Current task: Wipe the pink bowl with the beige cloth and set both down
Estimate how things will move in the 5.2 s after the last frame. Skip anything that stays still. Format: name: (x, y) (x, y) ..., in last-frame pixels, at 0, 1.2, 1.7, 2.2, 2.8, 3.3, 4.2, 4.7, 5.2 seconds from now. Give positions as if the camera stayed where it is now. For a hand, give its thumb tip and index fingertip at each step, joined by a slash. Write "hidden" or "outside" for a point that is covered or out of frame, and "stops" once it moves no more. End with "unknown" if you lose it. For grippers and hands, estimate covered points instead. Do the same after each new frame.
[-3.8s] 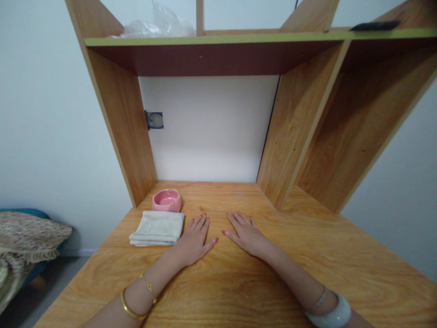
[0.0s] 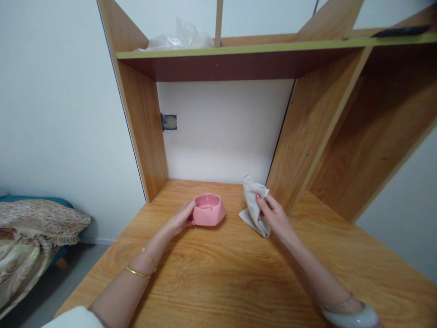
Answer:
pink bowl: hidden (222, 226) (224, 229) (224, 228) (226, 231) (230, 213) (231, 214) (226, 216) (228, 218)
beige cloth: (255, 208) (244, 227) (241, 230) (244, 229) (241, 230) (242, 232) (246, 236) (240, 225) (244, 230)
right hand: (256, 197)/(250, 197) (227, 228)/(236, 202) (234, 220)/(234, 195) (229, 228)/(237, 199) (235, 221)/(234, 193) (236, 212)/(237, 202) (236, 215)/(248, 192) (235, 212)/(246, 187) (237, 218)/(248, 192)

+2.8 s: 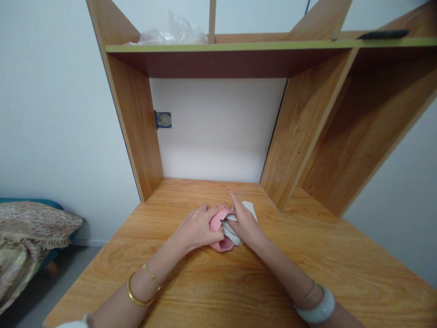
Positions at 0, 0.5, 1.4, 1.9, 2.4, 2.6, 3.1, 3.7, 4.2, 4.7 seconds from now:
pink bowl: (221, 228) (225, 210) (226, 211) (222, 213) (224, 215) (226, 219) (225, 212) (226, 219) (223, 216) (223, 211)
left hand: (223, 231)/(225, 206) (231, 227)/(212, 196) (228, 228)/(216, 196) (227, 222)/(212, 200) (227, 227)/(216, 202) (229, 231)/(218, 202) (229, 227)/(211, 193) (229, 234)/(217, 205) (224, 226)/(212, 197) (227, 226)/(213, 200)
right hand: (230, 218)/(229, 191) (231, 209)/(232, 200) (231, 212)/(242, 189) (230, 209)/(240, 184) (232, 215)/(243, 189) (239, 211)/(245, 181) (239, 209)/(246, 185) (236, 212)/(245, 186) (237, 214)/(240, 189) (230, 216)/(235, 195)

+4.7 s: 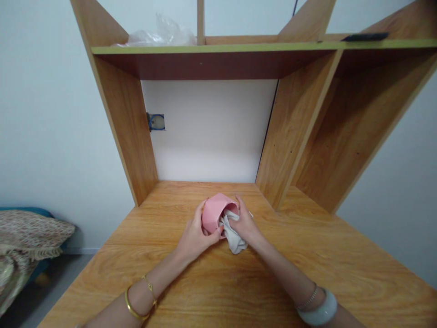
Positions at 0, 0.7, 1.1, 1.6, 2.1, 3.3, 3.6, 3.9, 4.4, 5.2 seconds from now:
pink bowl: (218, 213) (218, 227) (222, 210) (218, 218) (216, 227) (219, 229) (217, 225) (221, 212) (219, 222) (219, 229)
left hand: (222, 228)/(207, 202) (220, 237)/(211, 206) (227, 233)/(204, 198) (222, 236)/(211, 203) (219, 237)/(214, 208) (219, 239)/(212, 206) (217, 227)/(208, 201) (225, 230)/(206, 199) stops

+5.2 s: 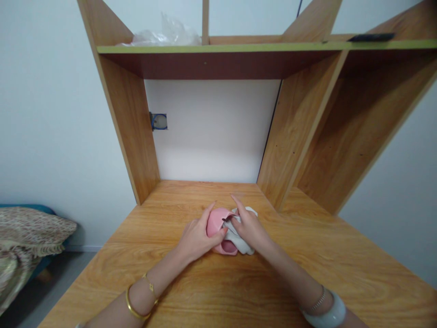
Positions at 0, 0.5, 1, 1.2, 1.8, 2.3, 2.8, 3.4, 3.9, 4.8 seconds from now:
pink bowl: (221, 228) (221, 214) (218, 215) (219, 221) (217, 228) (218, 222) (221, 212) (221, 219) (217, 227) (203, 214)
beige cloth: (239, 237) (238, 237) (238, 236) (239, 235) (235, 240) (236, 238) (237, 243) (242, 236) (234, 235) (257, 220)
left hand: (224, 230)/(213, 205) (226, 231)/(211, 200) (221, 225)/(207, 198) (220, 229)/(210, 200) (217, 231)/(211, 204) (220, 224)/(210, 200) (227, 231)/(208, 202) (226, 232)/(214, 205) (217, 227)/(216, 213) (193, 204)/(195, 215)
right hand: (232, 217)/(229, 196) (232, 216)/(230, 199) (233, 215)/(235, 192) (233, 216)/(234, 191) (230, 221)/(224, 196) (233, 216)/(228, 198) (229, 218)/(227, 209) (234, 212)/(239, 192) (231, 214)/(229, 193) (265, 200)/(260, 186)

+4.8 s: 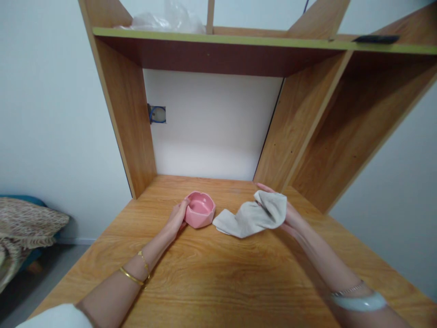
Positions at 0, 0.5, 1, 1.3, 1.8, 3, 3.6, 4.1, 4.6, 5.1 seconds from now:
pink bowl: (199, 210) (200, 209) (202, 211) (202, 211) (201, 211) (229, 215) (252, 209) stops
beige cloth: (253, 216) (281, 231) (256, 222) (246, 223) (280, 218) (294, 221) (294, 221) (294, 221) (290, 228) (257, 238)
left hand: (190, 199)/(192, 210) (191, 199)/(190, 213) (192, 201)/(192, 212) (193, 201)/(193, 212) (194, 201)/(195, 212) (198, 200)/(206, 210) stops
right hand: (262, 197)/(257, 184) (302, 212)/(300, 198) (248, 199)/(243, 187) (240, 209)/(236, 201) (281, 225)/(270, 217) (247, 217)/(239, 218) (269, 209)/(264, 216) (267, 204)/(264, 213) (287, 240)/(283, 227) (256, 249)/(252, 233)

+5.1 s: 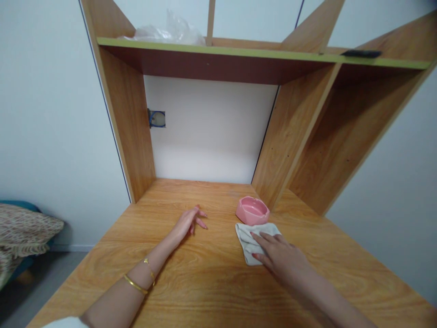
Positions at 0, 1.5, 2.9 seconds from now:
beige cloth: (257, 241) (261, 241) (265, 245)
right hand: (256, 253)/(251, 237) (262, 248)/(258, 249) (270, 236)/(270, 240)

